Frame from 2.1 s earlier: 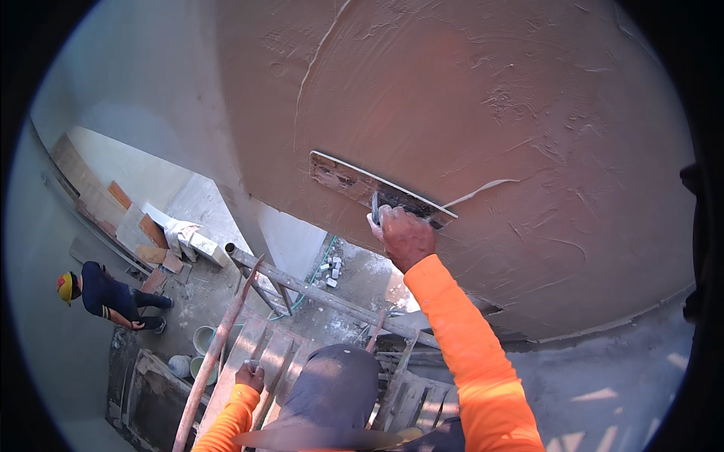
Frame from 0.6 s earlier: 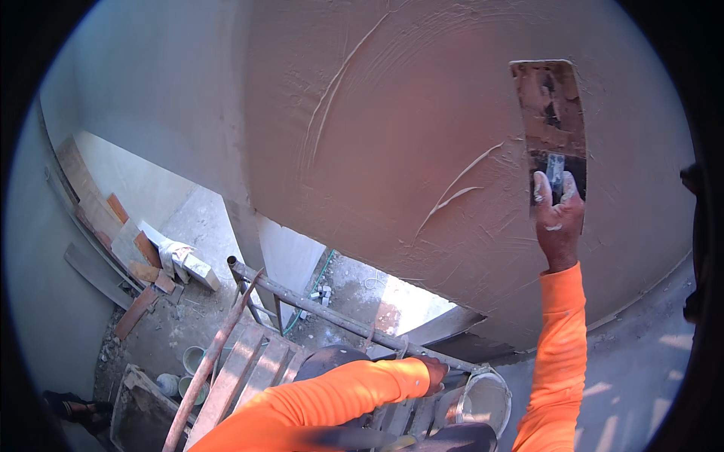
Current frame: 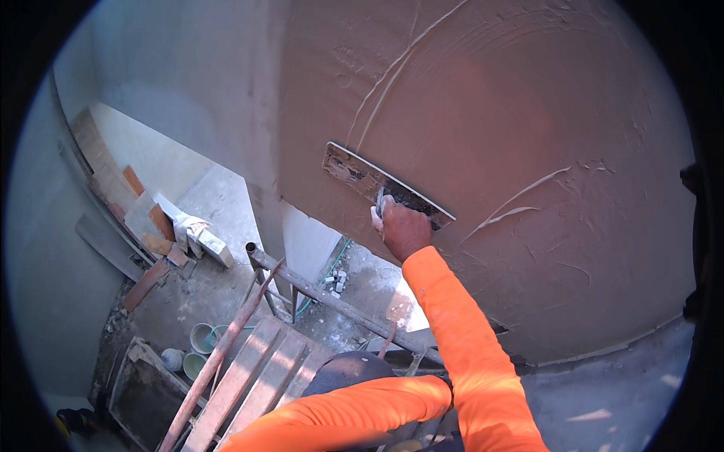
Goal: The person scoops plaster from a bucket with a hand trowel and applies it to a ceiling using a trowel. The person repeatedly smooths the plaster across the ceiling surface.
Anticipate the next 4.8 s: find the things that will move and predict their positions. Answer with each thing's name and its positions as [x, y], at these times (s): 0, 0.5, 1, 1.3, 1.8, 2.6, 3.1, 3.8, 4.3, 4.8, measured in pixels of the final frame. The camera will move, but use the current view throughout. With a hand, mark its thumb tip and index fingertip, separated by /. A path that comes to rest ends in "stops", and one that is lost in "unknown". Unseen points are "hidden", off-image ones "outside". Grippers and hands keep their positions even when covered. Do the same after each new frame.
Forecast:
large rectangular plastering trowel: [388, 186] [425, 87] [552, 24] [656, 122] [464, 236] hidden [663, 110] [566, 206] [688, 193] [696, 211]
left hand: [478, 398]/[481, 388] [436, 406]/[439, 399] [428, 409]/[436, 398] [424, 413]/[434, 399] [432, 408]/[438, 398] [423, 410]/[432, 397] [428, 414]/[438, 399] [430, 412]/[435, 398] [426, 413]/[433, 398] [424, 408]/[428, 394]
right hand: [374, 215]/[389, 210] [409, 113]/[431, 122] [538, 26]/[548, 51] [652, 123]/[645, 140] [460, 254]/[470, 255] unknown

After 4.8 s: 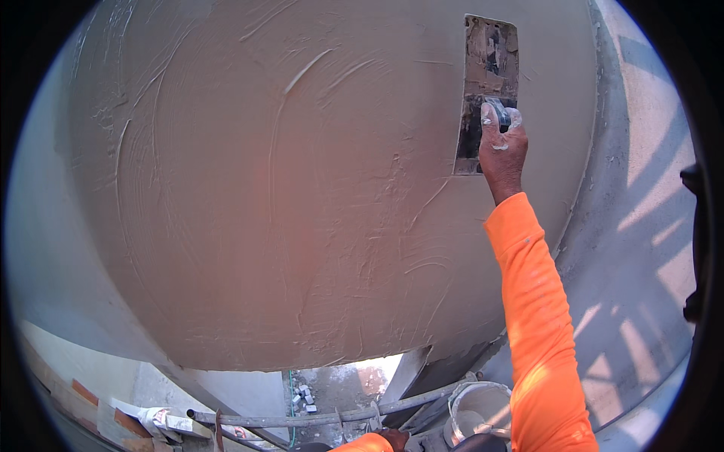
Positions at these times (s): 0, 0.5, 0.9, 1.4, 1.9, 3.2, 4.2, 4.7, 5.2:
large rectangular plastering trowel: [489, 96] [451, 67] [307, 139] [376, 315] [401, 384] [430, 432] [440, 424] [422, 410] [432, 407]
small plaster-coated scooping trowel: hidden hidden [491, 429] hidden hidden [491, 418] [496, 409] [475, 423] [489, 422]
left hand: outside/[402, 440] outside/[404, 440] outside/[412, 445] outside/[416, 446] [419, 435]/[411, 433] [428, 434]/[432, 431] [442, 410]/[454, 412] [418, 398]/[426, 400] [425, 393]/[436, 395]
right hand: [480, 107]/[487, 116] [448, 56]/[467, 76] [337, 153]/[365, 136] [389, 327]/[388, 324] [414, 402]/[422, 391] [513, 446]/[518, 435] [508, 440]/[514, 429] [483, 441]/[481, 439] [500, 440]/[498, 436]

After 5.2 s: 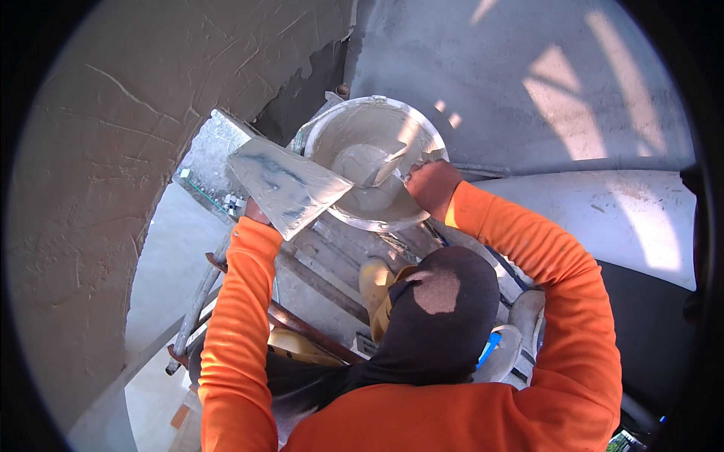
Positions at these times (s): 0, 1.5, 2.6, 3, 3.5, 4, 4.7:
large rectangular plastering trowel: [287, 184] [416, 185] [265, 188] [293, 178] [294, 160] [211, 216] [173, 211]
small plaster-coated scooping trowel: [387, 169] hidden [380, 147] [299, 163] [365, 73] [356, 173] hidden
white plaster bucket: [374, 163] [455, 164] [367, 150] stops
left hand: [262, 174]/[281, 163] [408, 170]/[419, 170] [258, 181]/[262, 170] [322, 176]/[311, 154] [320, 174]/[313, 154] [233, 210]/[225, 198] [178, 209]/[176, 203]
right hand: [423, 191]/[417, 182] [454, 217]/[454, 200] [449, 180]/[437, 173] [402, 217]/[400, 183] [435, 179]/[433, 140] [376, 173]/[376, 152] [215, 226]/[187, 219]

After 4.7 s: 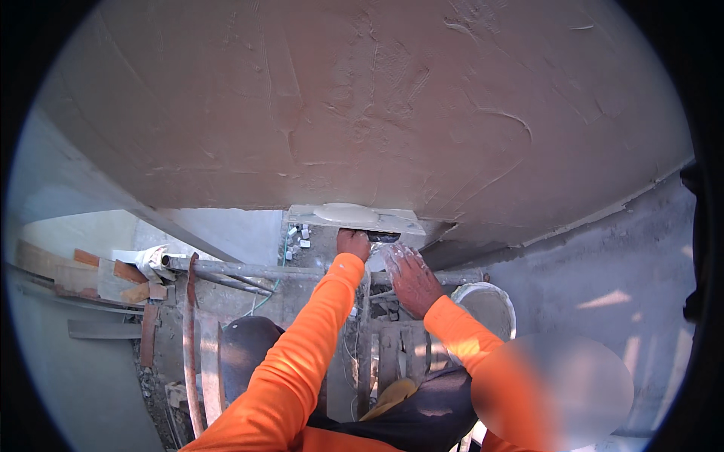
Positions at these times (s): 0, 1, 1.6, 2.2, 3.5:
large rectangular plastering trowel: [355, 219] [388, 198] [510, 83] [370, 201] hidden
left hand: [362, 225]/[362, 217] [406, 225]/[394, 210] [404, 317]/[395, 302] [399, 354]/[402, 339] [395, 357]/[397, 337]
right hand: [396, 277]/[389, 251] [400, 236]/[402, 220] [431, 168]/[448, 157] [367, 223]/[384, 221] [624, 54]/[616, 80]

